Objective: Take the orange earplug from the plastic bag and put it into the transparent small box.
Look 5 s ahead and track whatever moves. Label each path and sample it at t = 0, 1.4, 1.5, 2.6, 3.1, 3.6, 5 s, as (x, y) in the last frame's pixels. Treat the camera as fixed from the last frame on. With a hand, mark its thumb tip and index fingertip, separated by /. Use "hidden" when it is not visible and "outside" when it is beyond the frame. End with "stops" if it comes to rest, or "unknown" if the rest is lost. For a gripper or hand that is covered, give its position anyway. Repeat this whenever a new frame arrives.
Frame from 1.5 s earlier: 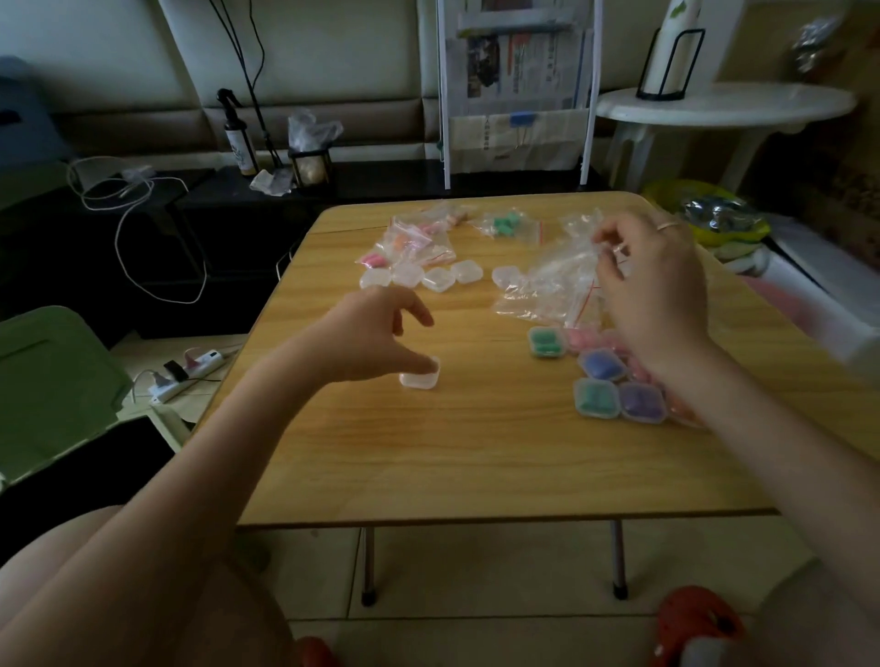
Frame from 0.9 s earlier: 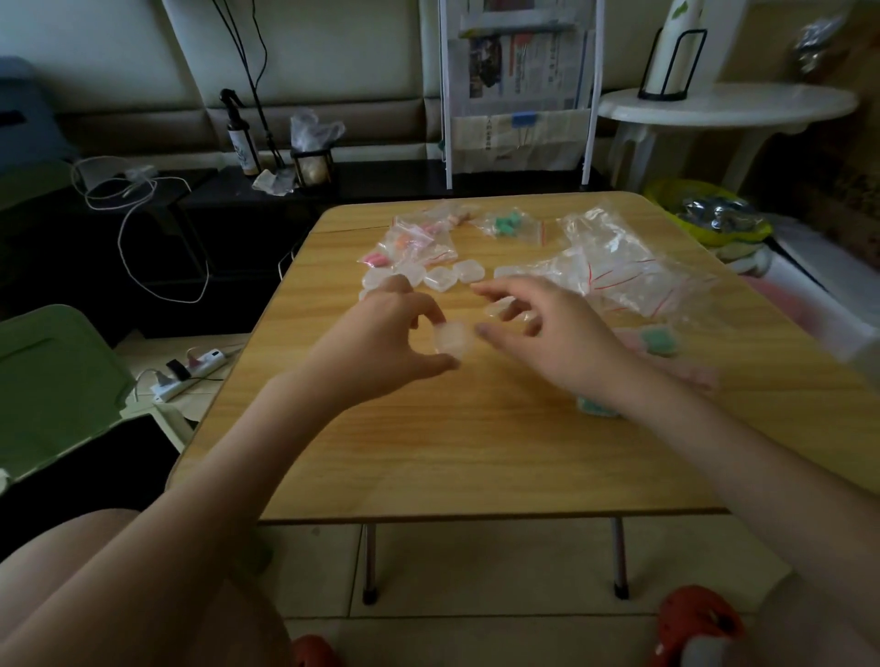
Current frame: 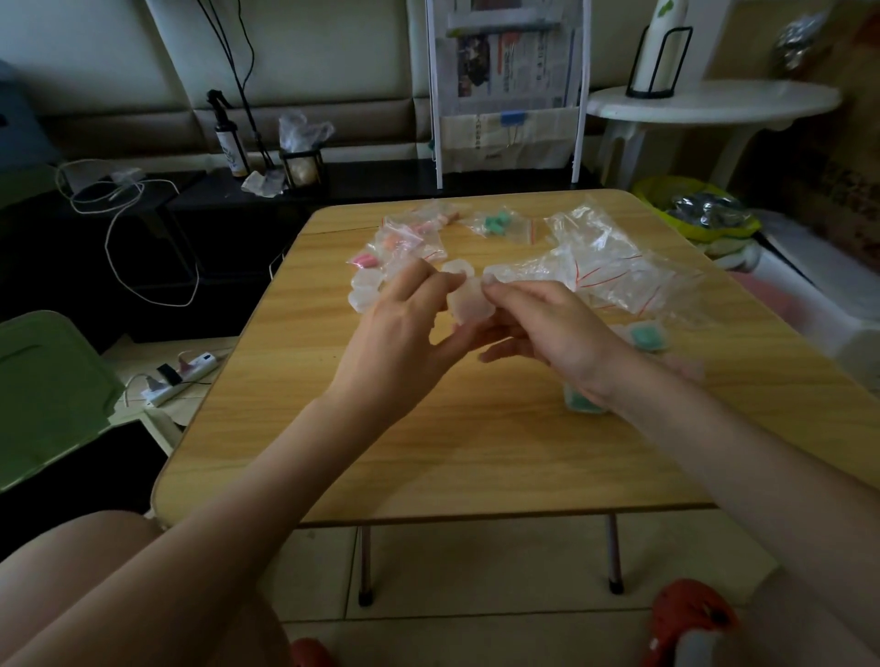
small transparent box: (470, 301) (429, 294) (429, 295) (481, 285) (441, 288) (445, 290) (466, 304)
orange earplug: hidden (443, 357) (447, 356) (472, 316) (437, 304) (442, 306) (459, 323)
orange earplug: hidden hidden hidden (476, 345) (450, 340) (452, 346) (472, 317)
left hand: (483, 314)/(463, 278) (415, 281)/(473, 305) (416, 284)/(471, 302) (480, 286)/(514, 317) (442, 297)/(487, 306) (444, 298)/(492, 305) (457, 305)/(472, 314)
right hand: (484, 279)/(459, 310) (452, 356)/(451, 341) (456, 358)/(457, 345) (466, 294)/(500, 286) (467, 310)/(478, 306) (462, 338)/(461, 327) (508, 289)/(484, 284)

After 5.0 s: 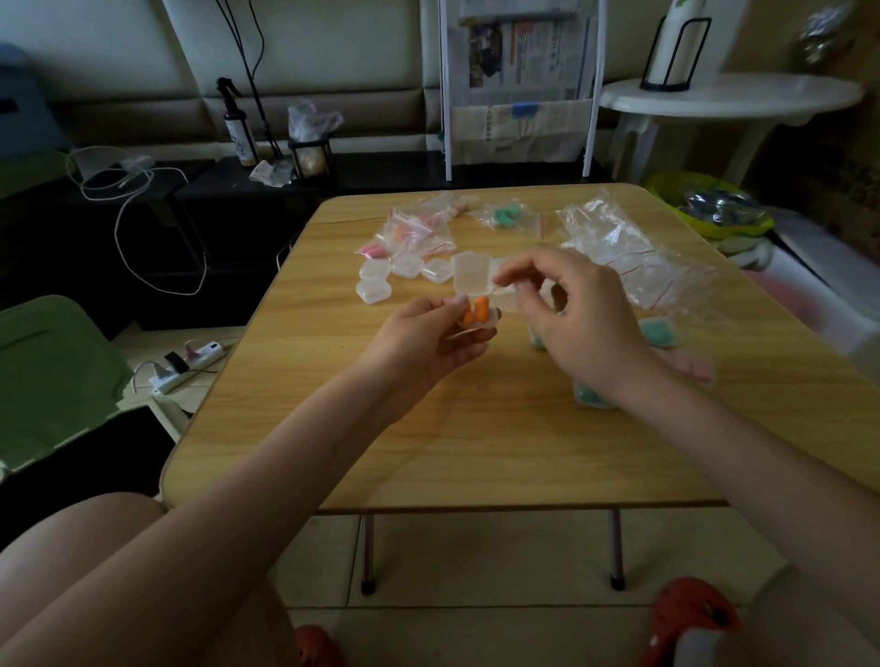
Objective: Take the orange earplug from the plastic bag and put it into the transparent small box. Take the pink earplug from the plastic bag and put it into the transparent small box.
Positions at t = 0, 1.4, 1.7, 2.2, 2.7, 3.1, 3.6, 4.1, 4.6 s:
small transparent box: (476, 296) (521, 332) (548, 393) (535, 371) (555, 358) stops
orange earplug: (467, 315) (517, 332) (542, 396) (530, 373) (541, 364) (549, 356) stops
orange earplug: (481, 309) (527, 333) (554, 390) (540, 369) (552, 362) (560, 358) stops
small transparent box: (373, 290) (373, 290) (373, 290) (373, 290) (373, 290) (384, 303) (398, 319) (430, 348) (448, 349)
clear plastic zip bag: (393, 239) (393, 239) (393, 239) (393, 239) (393, 239) (393, 239) (389, 238) (420, 200) (444, 183)
pair of pink earplugs: (373, 250) (373, 250) (373, 250) (373, 250) (373, 250) (373, 250) (373, 250) (404, 224) (434, 204)
clear plastic zip bag: (421, 232) (421, 232) (421, 232) (421, 232) (421, 232) (421, 232) (424, 230) (428, 228) (454, 238)
left hand: (466, 297)/(481, 306) (496, 323)/(492, 315) (523, 335)/(500, 316) (552, 379)/(535, 344) (522, 373)/(514, 368) (401, 303)/(391, 255) (401, 330)/(423, 302) (446, 368)/(463, 336) (461, 335)/(458, 311)
right hand: (519, 281)/(494, 275) (519, 302)/(516, 279) (510, 343)/(505, 337) (557, 312)/(547, 306) (544, 365)/(527, 360) (488, 290)/(471, 286) (414, 240)/(389, 232) (436, 195)/(430, 155) (461, 176)/(465, 181)

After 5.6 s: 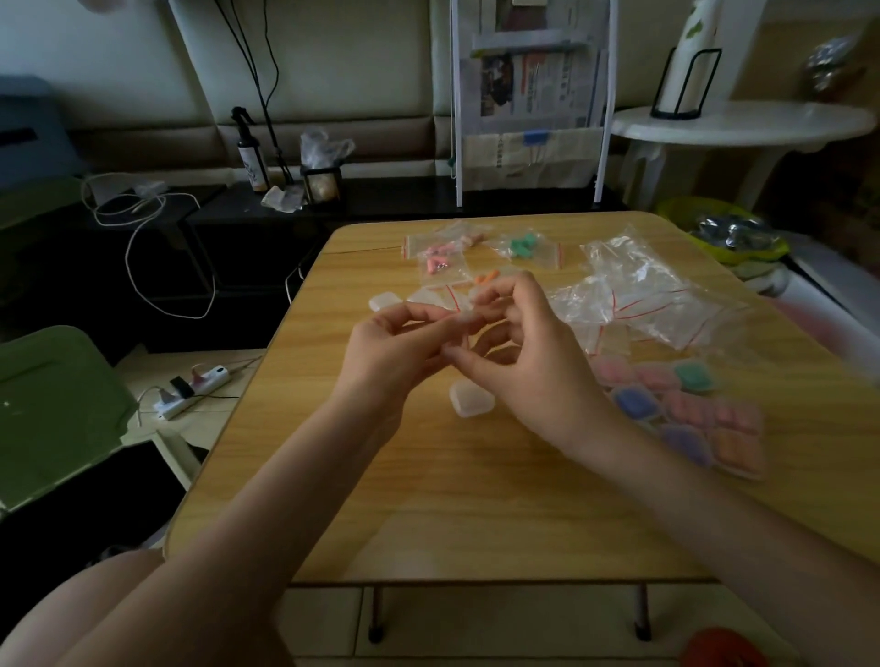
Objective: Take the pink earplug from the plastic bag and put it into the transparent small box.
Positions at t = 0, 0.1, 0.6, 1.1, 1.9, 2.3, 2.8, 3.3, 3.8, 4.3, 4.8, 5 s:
clear plastic zip bag: (461, 319) (466, 319) (482, 331) (487, 330) (472, 322) (473, 322) (479, 325) (495, 309) (500, 321) (470, 313) (473, 301) (552, 289)
pair of pink earplugs: hidden hidden hidden hidden hidden hidden hidden (464, 305) (497, 318) (487, 338) (504, 337) (571, 296)
left hand: (470, 321)/(456, 322) (471, 320)/(459, 323) (477, 317)/(481, 357) (484, 325)/(489, 368) (458, 309)/(456, 350) (466, 314)/(465, 356) (513, 339)/(498, 368) (426, 302)/(435, 302) (487, 330)/(470, 316) (416, 322)/(406, 314) (435, 309)/(427, 315) (499, 361)/(480, 337)
right hand: (445, 346)/(471, 304) (455, 340)/(472, 304) (482, 328)/(486, 346) (490, 314)/(480, 362) (479, 338)/(482, 322) (476, 323)/(466, 323) (478, 342)/(448, 323) (500, 308)/(480, 269) (493, 320)/(480, 304) (489, 327)/(482, 325) (503, 332)/(492, 329) (570, 285)/(560, 283)

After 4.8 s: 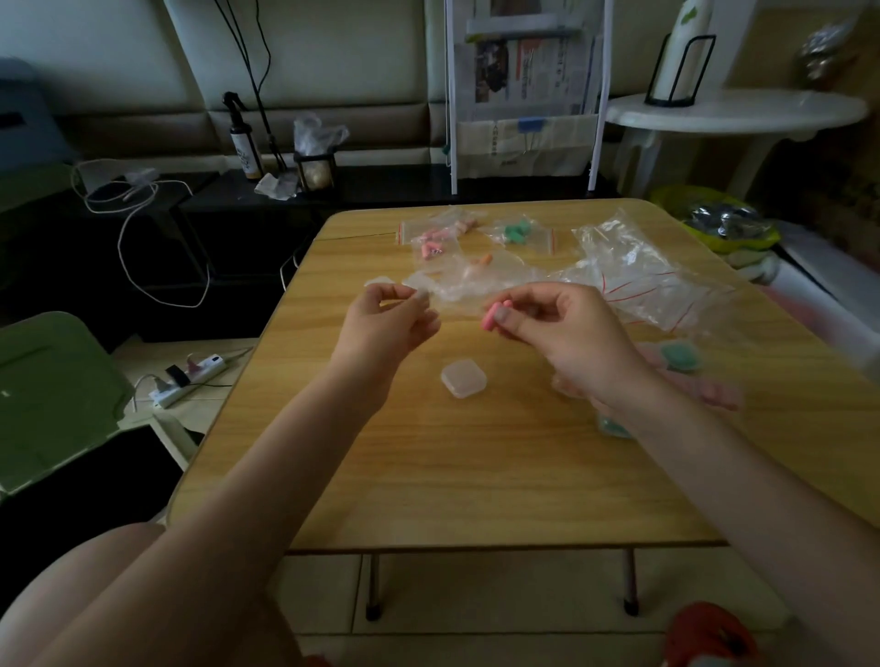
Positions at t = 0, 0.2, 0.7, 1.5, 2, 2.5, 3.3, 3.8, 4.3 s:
small transparent box: (463, 378) (463, 378) (458, 348) (487, 323) (486, 323) (478, 320) (502, 332) (483, 316) (494, 319)
clear plastic zip bag: (465, 279) (541, 268) (577, 263) (592, 269) stops
pair of pink earplugs: (495, 315) (561, 276) (566, 267) hidden hidden (540, 323) (536, 314) (533, 309) (493, 334)
left hand: (429, 291)/(420, 296) (491, 340)/(472, 318) (468, 360)/(471, 319) (484, 354)/(494, 294) (494, 355)/(484, 308) (471, 311)/(485, 315) (490, 335)/(509, 336) (472, 329)/(491, 323) (487, 332)/(509, 329)
right hand: (495, 312)/(484, 309) (560, 267)/(550, 264) (565, 257)/(564, 249) (468, 318)/(496, 308) (477, 311)/(497, 321) (489, 316)/(488, 297) (519, 294)/(494, 301) (528, 306)/(515, 289) (484, 329)/(484, 323)

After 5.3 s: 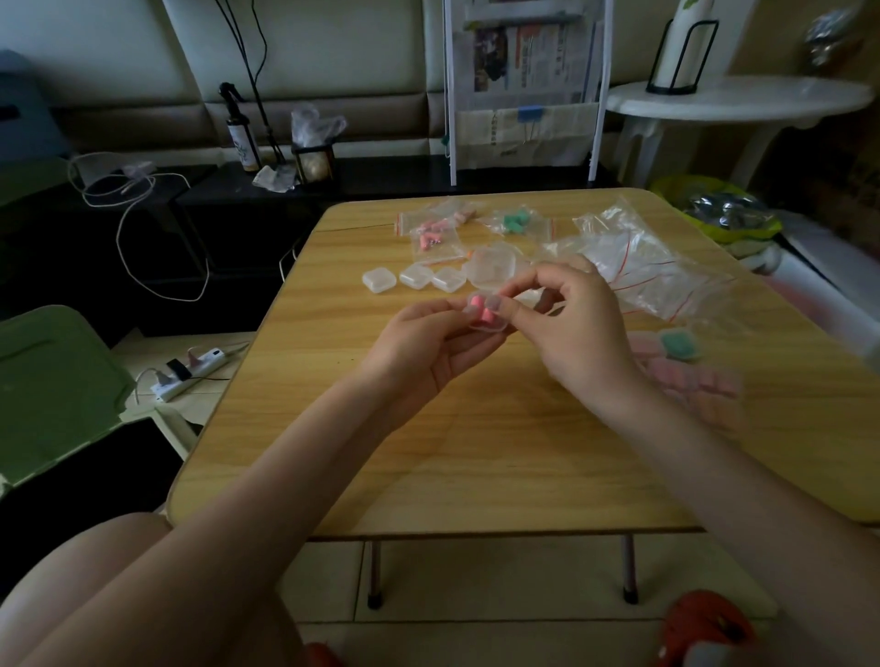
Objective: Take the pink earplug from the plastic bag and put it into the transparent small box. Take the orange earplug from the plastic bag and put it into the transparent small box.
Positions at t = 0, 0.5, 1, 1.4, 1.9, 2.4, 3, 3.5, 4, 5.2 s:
small transparent box: (488, 293) (493, 300) (486, 326) (547, 388) (557, 398) (549, 396) stops
pair of pink earplugs: (483, 309) (492, 313) (489, 328) (546, 389) (554, 399) stops
small transparent box: (448, 279) (448, 279) (448, 279) (448, 279) (448, 279) (448, 279) (452, 271) (449, 299) (475, 357) hidden
clear plastic zip bag: (482, 254) (482, 254) (482, 254) (482, 254) (482, 254) (482, 254) (488, 249) (511, 222) (539, 309) (519, 302)
pair of orange earplugs: (476, 253) (476, 253) (476, 253) (476, 253) (476, 253) (476, 253) (476, 253) (495, 240) (499, 338) hidden
left hand: (481, 311)/(503, 313) (481, 308)/(506, 322) (489, 328)/(495, 326) (552, 382)/(542, 360) (553, 362)/(546, 354) (470, 311)/(468, 307) (469, 307)/(461, 258) (455, 303)/(451, 285) (484, 339)/(476, 312) (507, 303)/(513, 332)
right hand: (485, 296)/(498, 294) (517, 253)/(489, 247) (519, 263)/(497, 288) (578, 249)/(555, 276) (573, 286)/(561, 281) (575, 284)/(576, 262) (495, 259)/(497, 241) (512, 214)/(529, 196) (548, 277)/(544, 289) (509, 281)/(494, 322)

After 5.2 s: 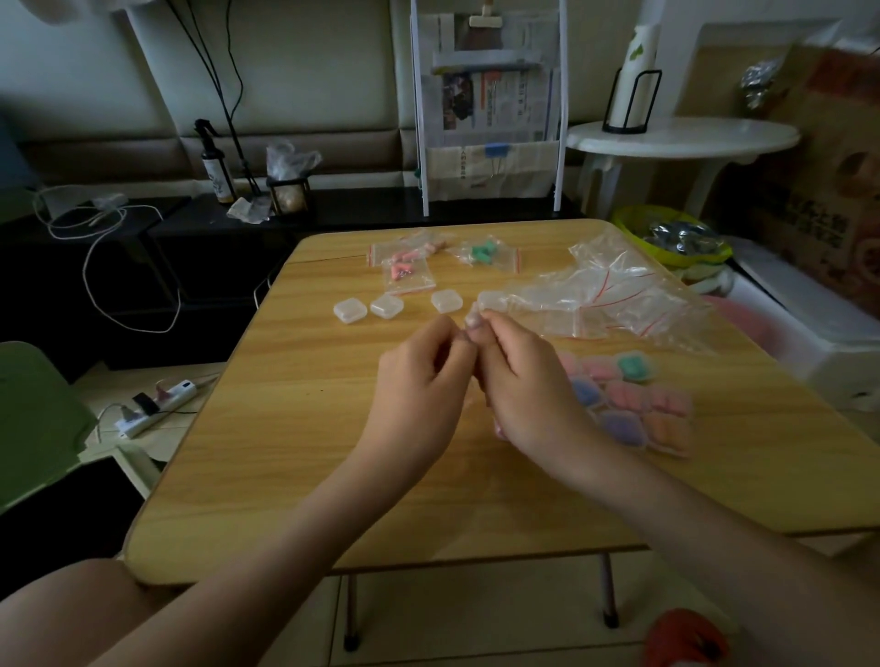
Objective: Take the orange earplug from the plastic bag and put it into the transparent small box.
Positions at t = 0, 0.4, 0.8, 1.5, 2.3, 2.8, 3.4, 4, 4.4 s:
clear plastic zip bag: (473, 334) (470, 333) (459, 344) (465, 296) (455, 301) (392, 289) (467, 298) (540, 288) (555, 302)
pair of orange earplugs: hidden hidden (462, 361) (441, 290) (461, 328) (462, 332) (414, 386) (382, 391) hidden
left hand: (467, 333)/(474, 361) (465, 329)/(460, 372) (441, 326)/(433, 356) (480, 327)/(470, 350) (405, 295)/(412, 304) (354, 312)/(376, 314) (428, 346)/(417, 347) (407, 327)/(393, 340) (435, 387)/(426, 359)
right hand: (467, 313)/(456, 351) (463, 319)/(467, 356) (460, 325)/(480, 342) (449, 337)/(468, 249) (454, 338)/(460, 301) (455, 339)/(461, 325) (444, 340)/(455, 304) (557, 275)/(554, 258) (597, 329)/(565, 306)

